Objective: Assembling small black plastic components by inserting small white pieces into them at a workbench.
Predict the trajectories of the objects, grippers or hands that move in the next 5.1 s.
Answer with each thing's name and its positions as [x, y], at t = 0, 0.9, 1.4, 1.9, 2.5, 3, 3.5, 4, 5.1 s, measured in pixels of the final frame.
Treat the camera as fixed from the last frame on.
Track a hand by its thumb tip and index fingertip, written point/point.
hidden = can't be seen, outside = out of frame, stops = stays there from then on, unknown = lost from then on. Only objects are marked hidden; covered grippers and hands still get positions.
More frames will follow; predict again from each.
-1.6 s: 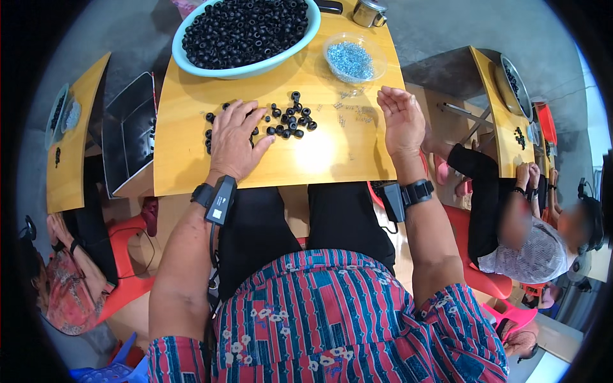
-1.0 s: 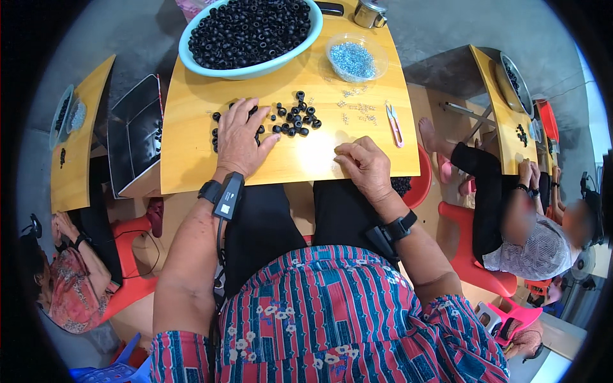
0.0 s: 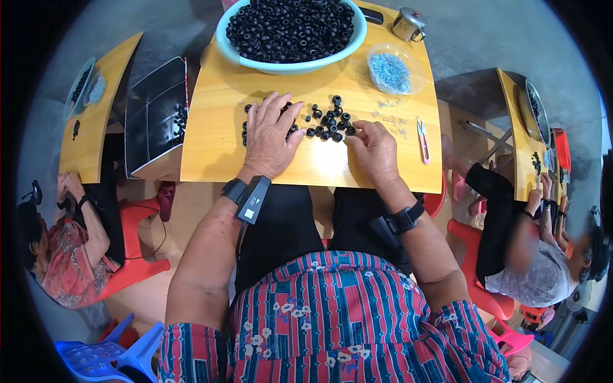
black plastic ring housing: [351, 130] [327, 185] [317, 200] [312, 202] [311, 206] [310, 197] [306, 192] [308, 191] [313, 202]
left hand: [300, 132]/[300, 105] [302, 198]/[307, 180] [309, 198]/[315, 186] [309, 205]/[312, 197] [308, 209]/[310, 202] [307, 197]/[309, 191] [304, 190]/[305, 185] [308, 191]/[310, 185] [313, 201]/[317, 195]
right hand: [351, 140]/[355, 129] [330, 187]/[332, 178] [319, 203]/[326, 197] [333, 187]/[338, 183] [386, 128]/[389, 125] [387, 135]/[388, 132] [381, 139]/[379, 137] [321, 190]/[318, 176] [315, 190]/[314, 186]

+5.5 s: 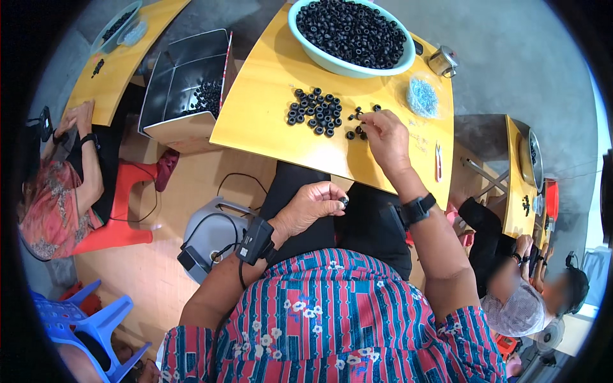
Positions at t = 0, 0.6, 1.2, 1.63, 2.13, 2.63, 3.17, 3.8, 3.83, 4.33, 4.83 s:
small black plastic plunger: [351, 117] [355, 117] [360, 187] [358, 189] [354, 189] [352, 193] stops
right hand: [370, 124]/[366, 117] [358, 122]/[358, 116] [364, 185]/[363, 180] [356, 191]/[355, 179] [356, 190]/[353, 179] [356, 190]/[352, 183] [354, 192]/[352, 185] stops

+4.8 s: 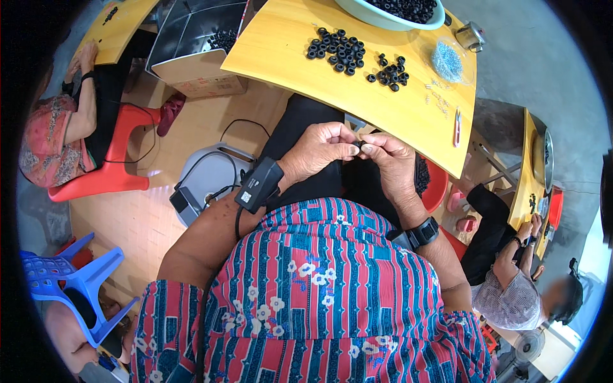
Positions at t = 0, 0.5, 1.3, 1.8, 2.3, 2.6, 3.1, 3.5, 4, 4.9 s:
right hand: [365, 148]/[363, 139] [368, 144]/[361, 139] [371, 141]/[358, 139] [371, 144]/[356, 155] [369, 145]/[357, 158] [362, 148]/[353, 148] [359, 156]/[354, 145] [359, 157]/[355, 144] [358, 154]/[352, 143] [460, 189]/[462, 186]

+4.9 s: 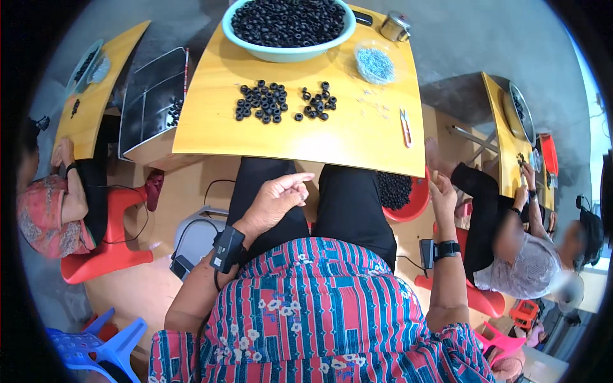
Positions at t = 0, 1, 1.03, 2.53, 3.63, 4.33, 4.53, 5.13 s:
black plastic ring housing: [332, 106] [333, 109] [332, 109] [296, 187] [299, 189] [300, 178] stops
left hand: [303, 194]/[309, 176] [308, 196]/[316, 178] [308, 196]/[316, 178] [293, 184]/[297, 187] [297, 192]/[299, 186] [296, 180]/[299, 174] stops
right hand: [433, 179]/[435, 175] [338, 115]/[335, 104] [339, 115]/[336, 104] [348, 139]/[351, 134] [373, 122]/[374, 122] [314, 173]/[316, 169] [313, 174]/[314, 171] [312, 182]/[310, 170]

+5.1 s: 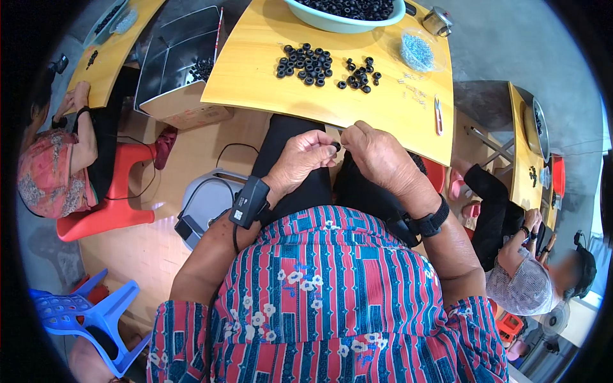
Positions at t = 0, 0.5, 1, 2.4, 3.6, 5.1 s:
small black plastic plunger: [375, 82] [375, 82] [375, 82] [347, 142] [344, 147] [339, 147]
right hand: [351, 152]/[350, 140] [339, 149]/[340, 147] [377, 101]/[376, 98] [352, 140]/[346, 137] [348, 148]/[345, 142] [346, 149]/[343, 143]

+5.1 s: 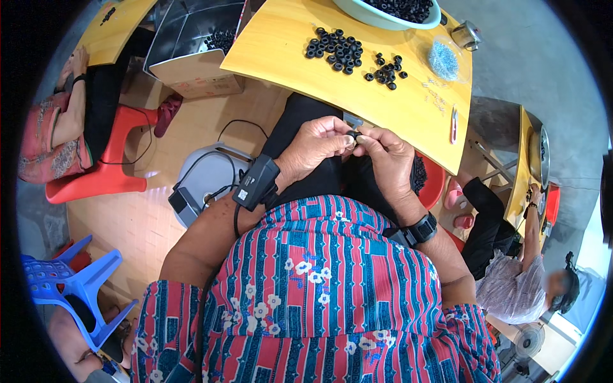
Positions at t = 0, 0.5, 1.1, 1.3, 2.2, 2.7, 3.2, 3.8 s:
right hand: [362, 139]/[359, 133] [364, 135]/[358, 132] [367, 135]/[356, 138] [368, 136]/[353, 143] [369, 136]/[351, 147] [358, 141]/[349, 141] stops

